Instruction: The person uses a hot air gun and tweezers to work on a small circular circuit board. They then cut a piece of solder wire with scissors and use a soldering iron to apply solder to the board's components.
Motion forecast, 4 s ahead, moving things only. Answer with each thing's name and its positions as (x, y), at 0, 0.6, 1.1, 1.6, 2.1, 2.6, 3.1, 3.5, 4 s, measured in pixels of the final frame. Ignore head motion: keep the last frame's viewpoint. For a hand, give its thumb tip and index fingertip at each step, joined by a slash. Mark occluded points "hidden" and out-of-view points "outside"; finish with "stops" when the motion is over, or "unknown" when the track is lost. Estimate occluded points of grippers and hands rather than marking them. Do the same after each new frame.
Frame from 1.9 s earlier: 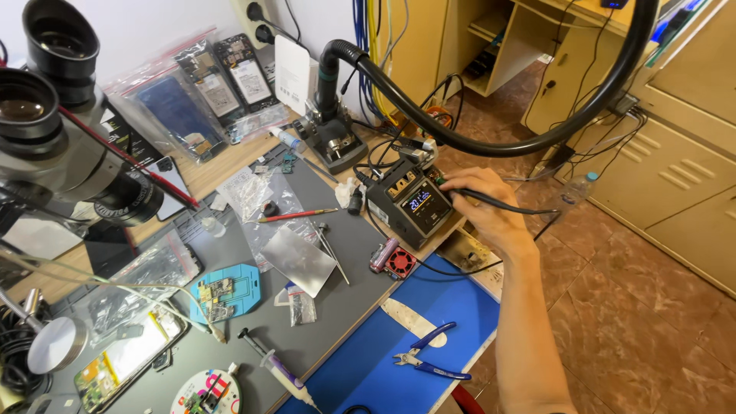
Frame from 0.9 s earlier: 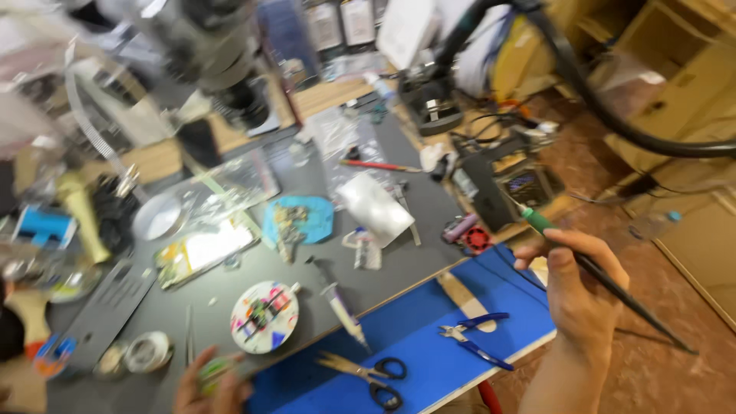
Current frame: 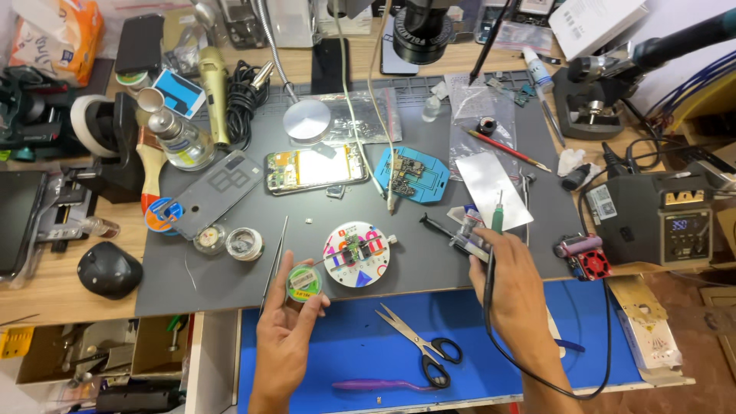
soldering iron with green grip: (493, 247) (433, 278) (424, 276) stops
small green spool of solder wick: (304, 283) (324, 265) (332, 262) stops
left hand: (318, 298)/(290, 252) (333, 284)/(313, 241) (344, 277)/(322, 241) stops
right hand: (475, 260)/(477, 231) (418, 279)/(422, 267) (414, 278)/(418, 268) (410, 276)/(415, 267) stops

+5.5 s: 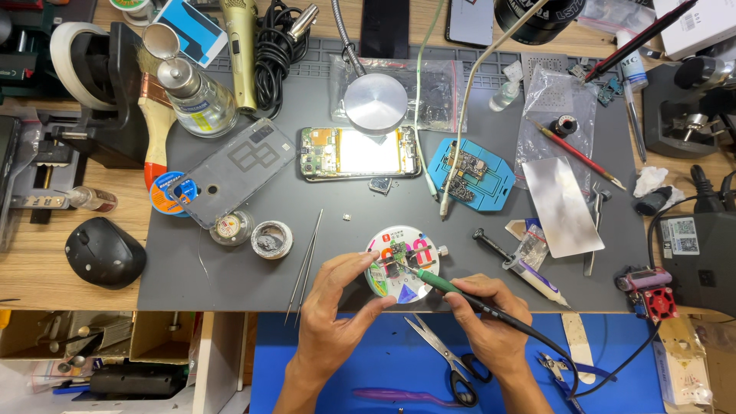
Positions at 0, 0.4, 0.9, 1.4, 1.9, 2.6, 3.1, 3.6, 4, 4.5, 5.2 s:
soldering iron with green grip: (467, 297) (467, 297) (466, 297) (466, 298) (467, 298) (466, 297) (466, 296) (476, 297) stops
small green spool of solder wick: (377, 279) (378, 279) (377, 280) (375, 281) (380, 279) (381, 279) (381, 278) (374, 278) (376, 302) (415, 302) (413, 291)
left hand: (391, 297)/(370, 257) (391, 297)/(370, 257) (391, 298)/(370, 258) (389, 299)/(365, 261) (393, 297)/(372, 257) (395, 297)/(374, 255) (396, 297)/(374, 255) (388, 293)/(363, 257) (388, 318)/(370, 298) (403, 314)/(408, 306) (400, 307)/(406, 295)
right hand: (452, 297)/(458, 286) (452, 297)/(459, 287) (451, 298)/(457, 288) (454, 299)/(460, 290) (453, 298)/(460, 288) (452, 297)/(458, 287) (451, 298)/(458, 288) (464, 296)/(470, 292) (471, 297)/(475, 294) (475, 307)/(474, 288) (471, 305)/(463, 291)

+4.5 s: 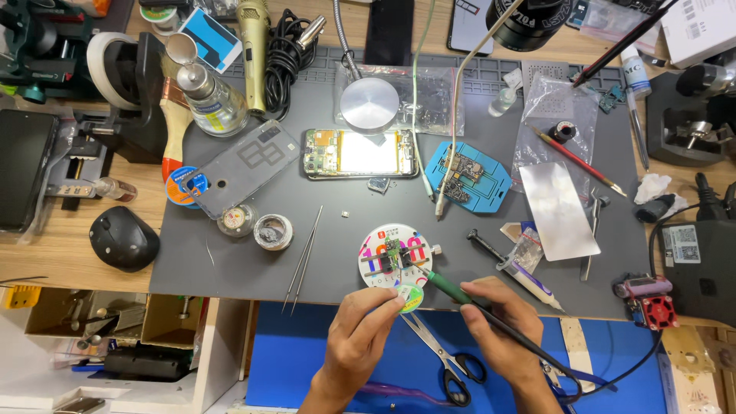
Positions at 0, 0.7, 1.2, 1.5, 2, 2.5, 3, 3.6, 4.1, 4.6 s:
soldering iron with green grip: (474, 304) (469, 300) (470, 296) (468, 292) (478, 285) (485, 288) (498, 281) (497, 285) (494, 295) (485, 293)
small green spool of solder wick: (407, 298) (405, 288) (407, 284) (408, 283) (414, 319) (402, 313) (380, 295) (378, 286) (399, 304) (401, 295)
left hand: (396, 309)/(399, 301) (392, 303)/(398, 291) (394, 299)/(397, 284) (391, 298)/(397, 286) (418, 345)/(406, 324) (411, 335)/(396, 317) (372, 299)/(376, 276) (373, 299)/(374, 280) (390, 327)/(400, 314) (394, 315)/(404, 306)
right hand: (467, 306)/(466, 288) (460, 303)/(454, 289) (461, 296)/(453, 286) (462, 290)/(452, 279) (468, 298)/(450, 289) (475, 300)/(458, 280) (493, 297)/(479, 272) (489, 298)/(475, 274) (500, 306)/(485, 277) (482, 301)/(479, 280)

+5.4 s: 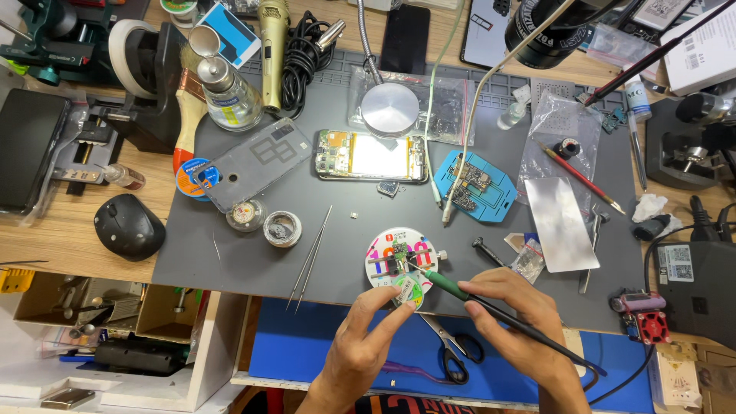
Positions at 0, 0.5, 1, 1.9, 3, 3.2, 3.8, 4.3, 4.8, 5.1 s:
right hand: (470, 302)/(461, 288) (469, 301)/(459, 286) (462, 300)/(453, 286) (477, 308)/(470, 295) (459, 304)/(448, 287) stops

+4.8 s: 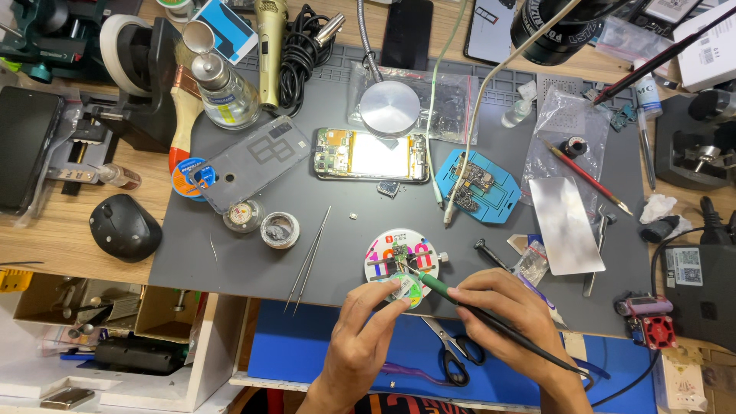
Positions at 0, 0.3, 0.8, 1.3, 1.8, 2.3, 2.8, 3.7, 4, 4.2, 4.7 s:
soldering iron with green grip: (466, 304) (466, 304) (465, 308) (465, 308) (465, 308) (465, 309) (466, 311) (467, 315) (467, 316) (467, 318) (529, 314)
small green spool of solder wick: (405, 291) (405, 291) (403, 293) (403, 292) (403, 293) (403, 293) (403, 295) (404, 298) (403, 298) (404, 302) (382, 315)
left hand: (397, 310)/(406, 298) (396, 311)/(405, 299) (393, 310)/(401, 299) (394, 311)/(402, 298) (396, 312)/(402, 299) (395, 313)/(402, 301) (395, 315)/(404, 303) (393, 317)/(404, 306) (394, 318)/(403, 307) (392, 320)/(403, 309) (391, 338)/(374, 326)
right hand: (461, 309)/(447, 292) (461, 310)/(447, 293) (461, 313)/(448, 294) (461, 314)/(448, 296) (459, 313)/(448, 295) (460, 315)/(448, 297) (459, 317)/(448, 299) (460, 319)/(449, 301) (462, 321)/(449, 302) (461, 321)/(449, 305) (536, 325)/(520, 305)

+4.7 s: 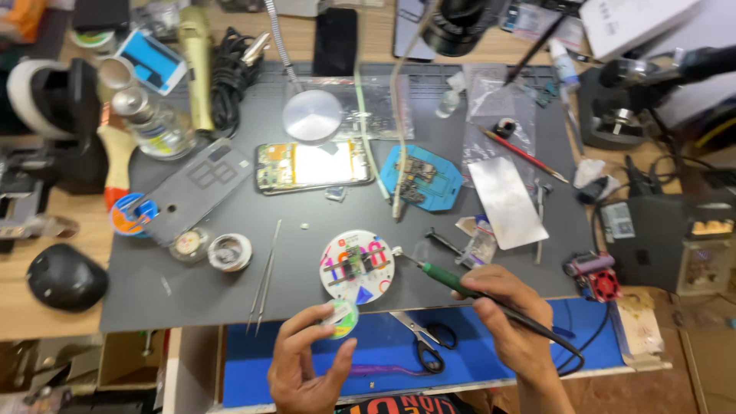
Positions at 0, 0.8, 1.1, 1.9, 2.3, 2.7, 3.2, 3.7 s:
soldering iron with green grip: (474, 292) outside outside outside outside outside hidden hidden
small green spool of solder wick: (339, 319) (390, 325) (360, 330) (360, 363) (354, 353) (378, 348) (386, 359) (380, 363)
black-handled scissors: (421, 335) (421, 335) (421, 335) (417, 336) (446, 337) (447, 330) stops
blue-handled flush cutters: (561, 336) (561, 336) (561, 336) (561, 336) (561, 336) (527, 338) (475, 386) (439, 391)
left hand: (352, 339)/(333, 331) (407, 344)/(382, 307) (377, 353)/(360, 305) (375, 387)/(348, 341) (362, 377)/(345, 331) (385, 359)/(372, 324) (395, 363)/(382, 334) (392, 368)/(376, 340)
right hand: (481, 301)/(467, 285) outside outside (423, 350)/(428, 326) (456, 349)/(455, 326) (523, 359)/(532, 353) (492, 408)/(474, 403) (442, 404)/(415, 360)

